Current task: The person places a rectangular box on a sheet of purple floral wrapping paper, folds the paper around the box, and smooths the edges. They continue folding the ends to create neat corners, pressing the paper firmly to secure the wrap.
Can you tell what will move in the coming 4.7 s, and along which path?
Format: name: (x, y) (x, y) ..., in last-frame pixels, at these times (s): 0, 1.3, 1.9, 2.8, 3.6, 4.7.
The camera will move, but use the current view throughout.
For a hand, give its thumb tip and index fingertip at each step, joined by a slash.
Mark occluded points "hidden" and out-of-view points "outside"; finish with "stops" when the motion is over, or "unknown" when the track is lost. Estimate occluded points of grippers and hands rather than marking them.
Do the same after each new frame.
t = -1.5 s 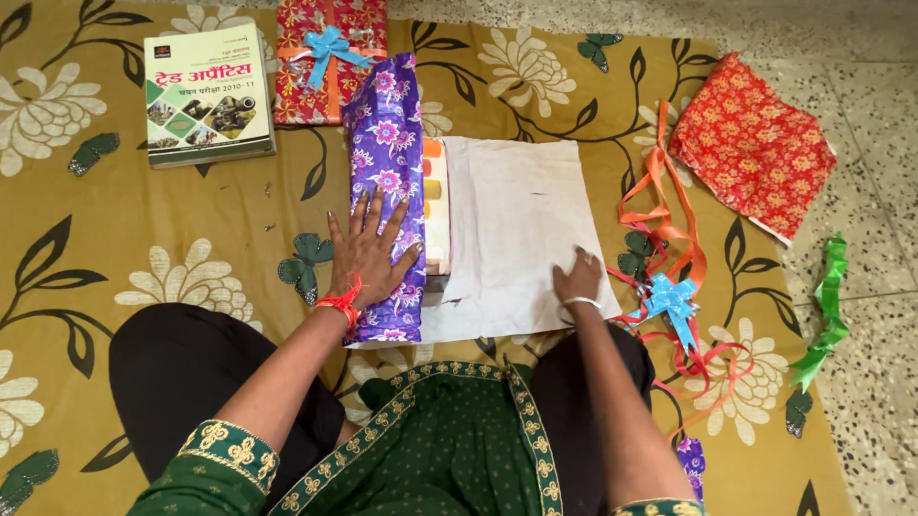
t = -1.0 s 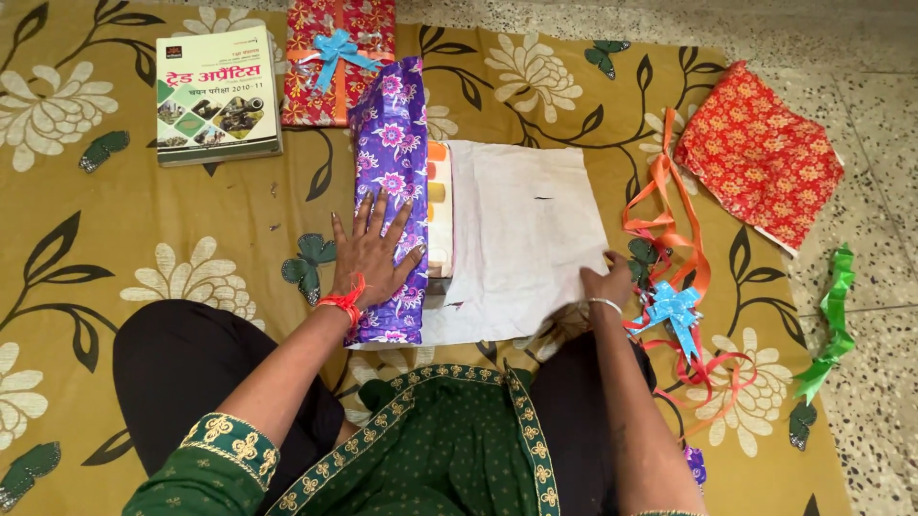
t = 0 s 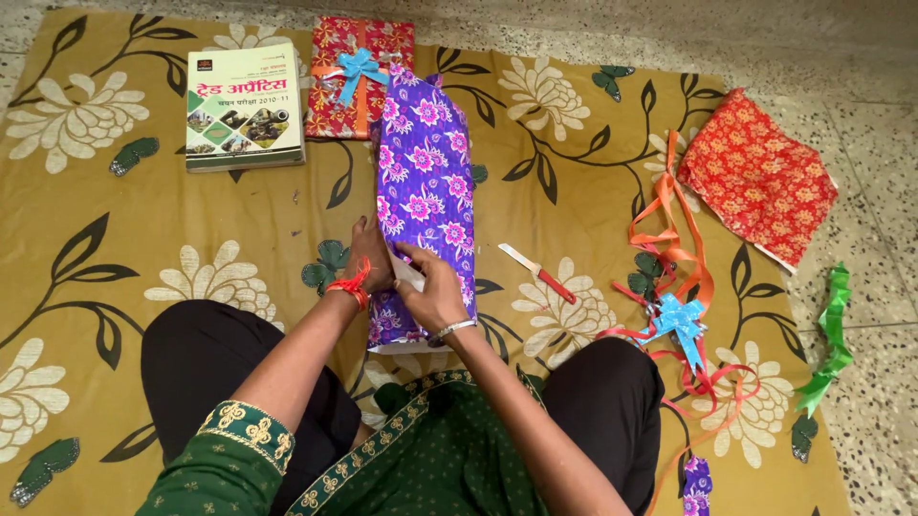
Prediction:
purple floral wrapping paper: (425, 208) (431, 214) (444, 215) (436, 221) (484, 243) (489, 253)
white rectangular printed box: (451, 226) (451, 226) (451, 226) (451, 226) (425, 221) (458, 225)
left hand: (402, 269)/(402, 220) (409, 252)/(400, 211) (425, 252)/(418, 210) (404, 290)/(391, 222) (411, 261)/(379, 238) (446, 258)/(421, 239)
right hand: (402, 283)/(399, 245) (444, 279)/(457, 253) (484, 320)/(467, 264) (497, 301)/(491, 255) (579, 290)/(586, 290) (577, 300)/(584, 300)

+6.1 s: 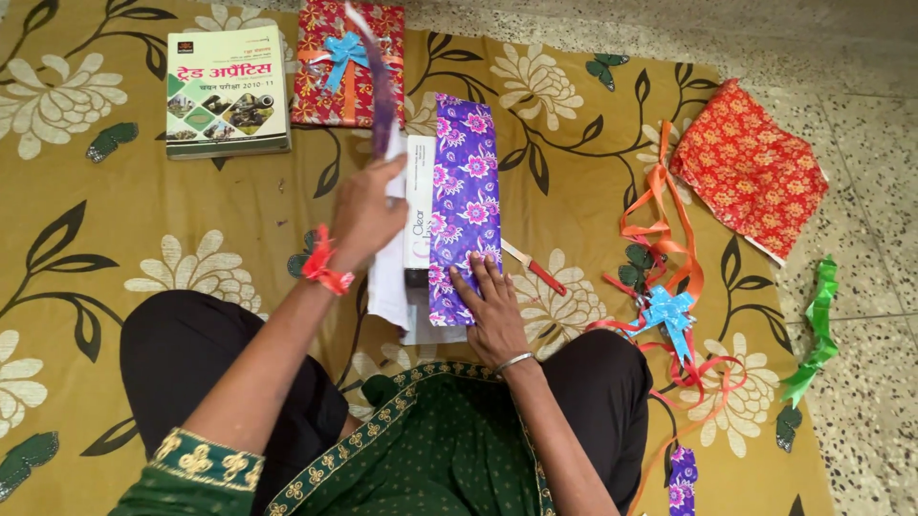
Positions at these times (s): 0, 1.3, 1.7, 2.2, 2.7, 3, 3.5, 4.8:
left hand: (395, 199)/(404, 154) (438, 260)/(425, 216) (443, 262)/(425, 216) (441, 245)/(423, 201) (436, 244)/(418, 200) (435, 246)/(419, 201) (433, 245)/(420, 205) (412, 130)/(393, 110)
right hand: (482, 313)/(451, 266) (458, 326)/(456, 303) (469, 311)/(499, 284) (486, 308)/(494, 287) (478, 335)/(484, 318) (455, 317)/(478, 291) (456, 311)/(479, 285) (459, 324)/(472, 297)

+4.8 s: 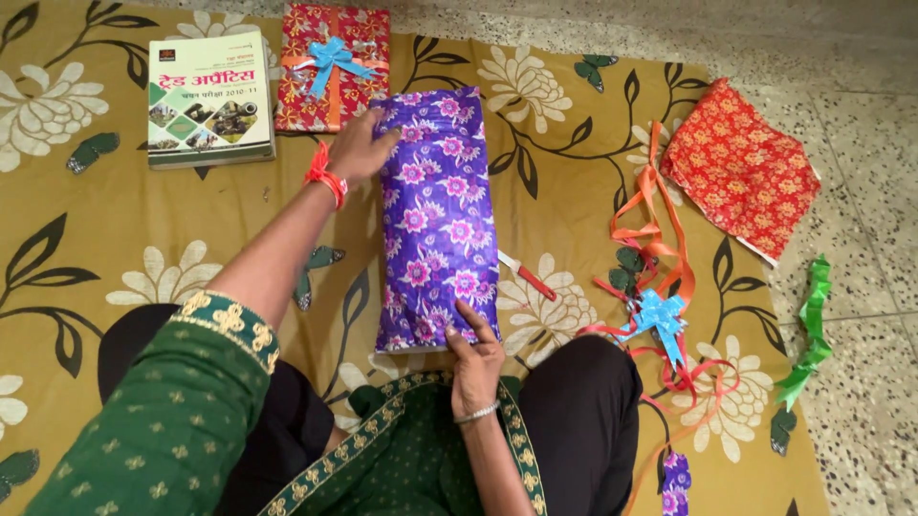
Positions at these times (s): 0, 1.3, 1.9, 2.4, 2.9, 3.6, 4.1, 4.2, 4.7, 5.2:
left hand: (398, 133)/(379, 112) (439, 75)/(440, 65) (389, 64)/(387, 62) (409, 122)/(334, 59) (430, 241)/(357, 186) (378, 216)/(362, 191) (377, 204)/(378, 193) (380, 209)/(377, 193) (386, 217)/(382, 198) (448, 255)/(424, 217)
right hand: (447, 330)/(461, 302) (446, 357)/(461, 332) (403, 356)/(414, 335) (383, 354)/(386, 334) (370, 337)/(367, 317) (364, 337)/(361, 318) (410, 206)/(407, 198) (403, 187)/(399, 194) (383, 176)/(403, 157) (453, 184)/(460, 171)

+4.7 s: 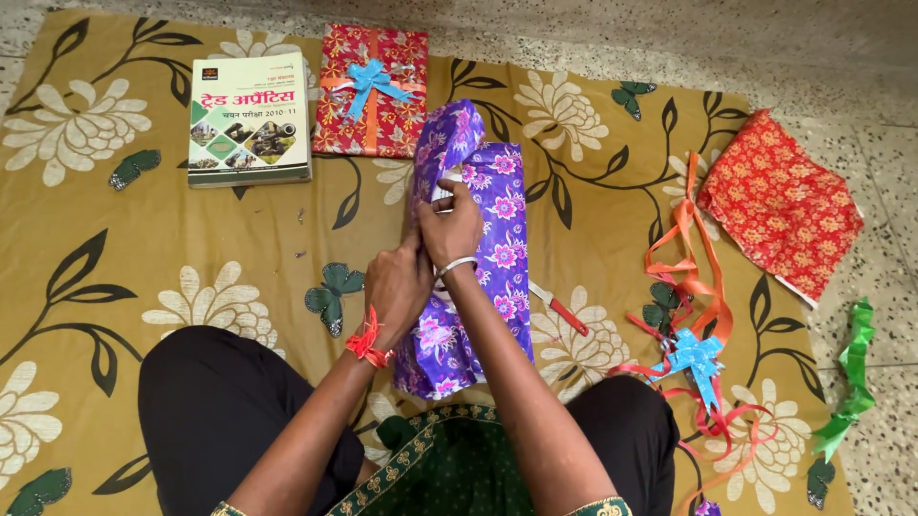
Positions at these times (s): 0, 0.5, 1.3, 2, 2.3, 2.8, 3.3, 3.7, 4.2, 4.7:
left hand: (425, 249)/(421, 229) (486, 289)/(461, 247) (507, 313)/(468, 252) (491, 389)/(506, 348) (517, 437)/(535, 410) (485, 261)/(466, 220) (490, 271)/(470, 223) (480, 267)/(470, 226) (460, 249)/(440, 206) (458, 255)/(443, 215)
right hand: (421, 204)/(441, 185) (489, 211)/(495, 197) (492, 221)/(498, 209) (489, 222)/(493, 210) (487, 221)/(492, 209) (492, 220)/(498, 205) (489, 221)/(495, 209) (520, 255)/(529, 240) (501, 272)/(518, 238) (492, 272)/(500, 237)

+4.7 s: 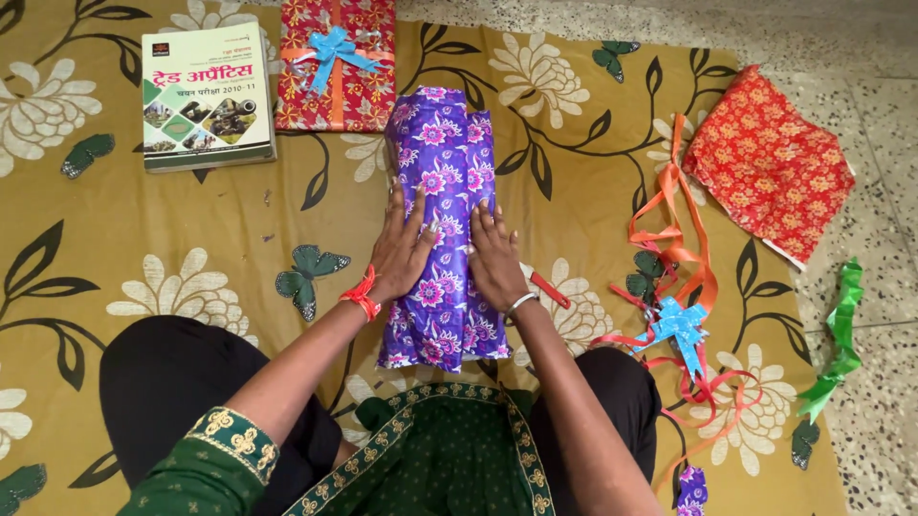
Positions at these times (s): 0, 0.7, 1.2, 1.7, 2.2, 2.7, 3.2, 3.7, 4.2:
left hand: (433, 229)/(417, 188) (455, 255)/(453, 204) (459, 291)/(457, 203) (459, 285)/(456, 197) (460, 292)/(457, 212) (461, 294)/(468, 204) (461, 293)/(471, 202) (447, 289)/(456, 200) (417, 281)/(436, 242)
right hand: (470, 245)/(478, 209) (485, 231)/(493, 200) (473, 234)/(488, 194) (469, 223)/(482, 184) (451, 184)/(480, 145) (467, 149)/(481, 126) (469, 150)/(480, 134) (446, 250)/(455, 206) (443, 250)/(451, 207)

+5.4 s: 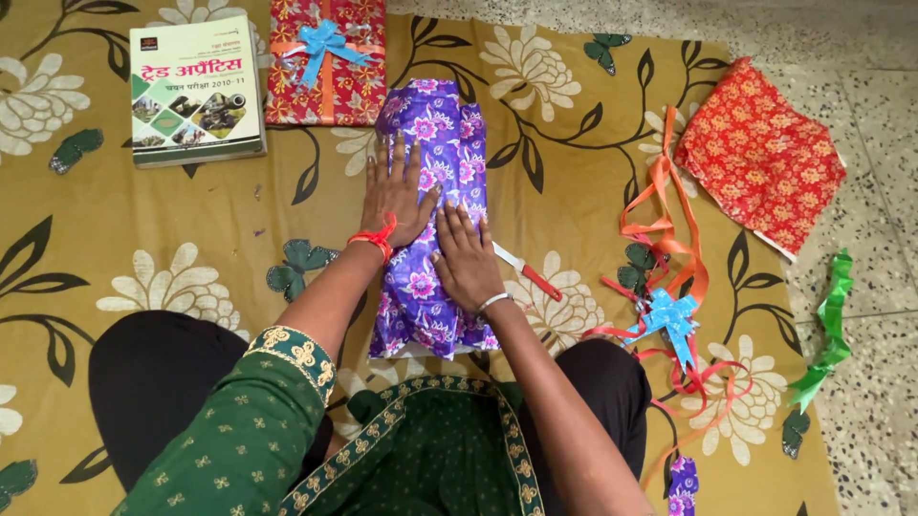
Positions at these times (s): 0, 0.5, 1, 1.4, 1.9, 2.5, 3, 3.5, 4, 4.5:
left hand: (437, 188)/(412, 141) (443, 184)/(423, 138) (445, 187)/(424, 139) (448, 192)/(429, 141) (451, 193)/(429, 136) (448, 189)/(432, 140) (447, 192)/(436, 145) (458, 209)/(433, 139) (445, 196)/(439, 135) (464, 230)/(434, 143)
right hand: (433, 253)/(442, 209) (490, 212)/(506, 185) (468, 200)/(477, 159) (466, 205)/(468, 163) (425, 221)/(427, 187) (431, 224)/(438, 199) (404, 289)/(398, 266) (455, 360)/(442, 327) (430, 226)/(433, 187) (444, 176)/(459, 135)

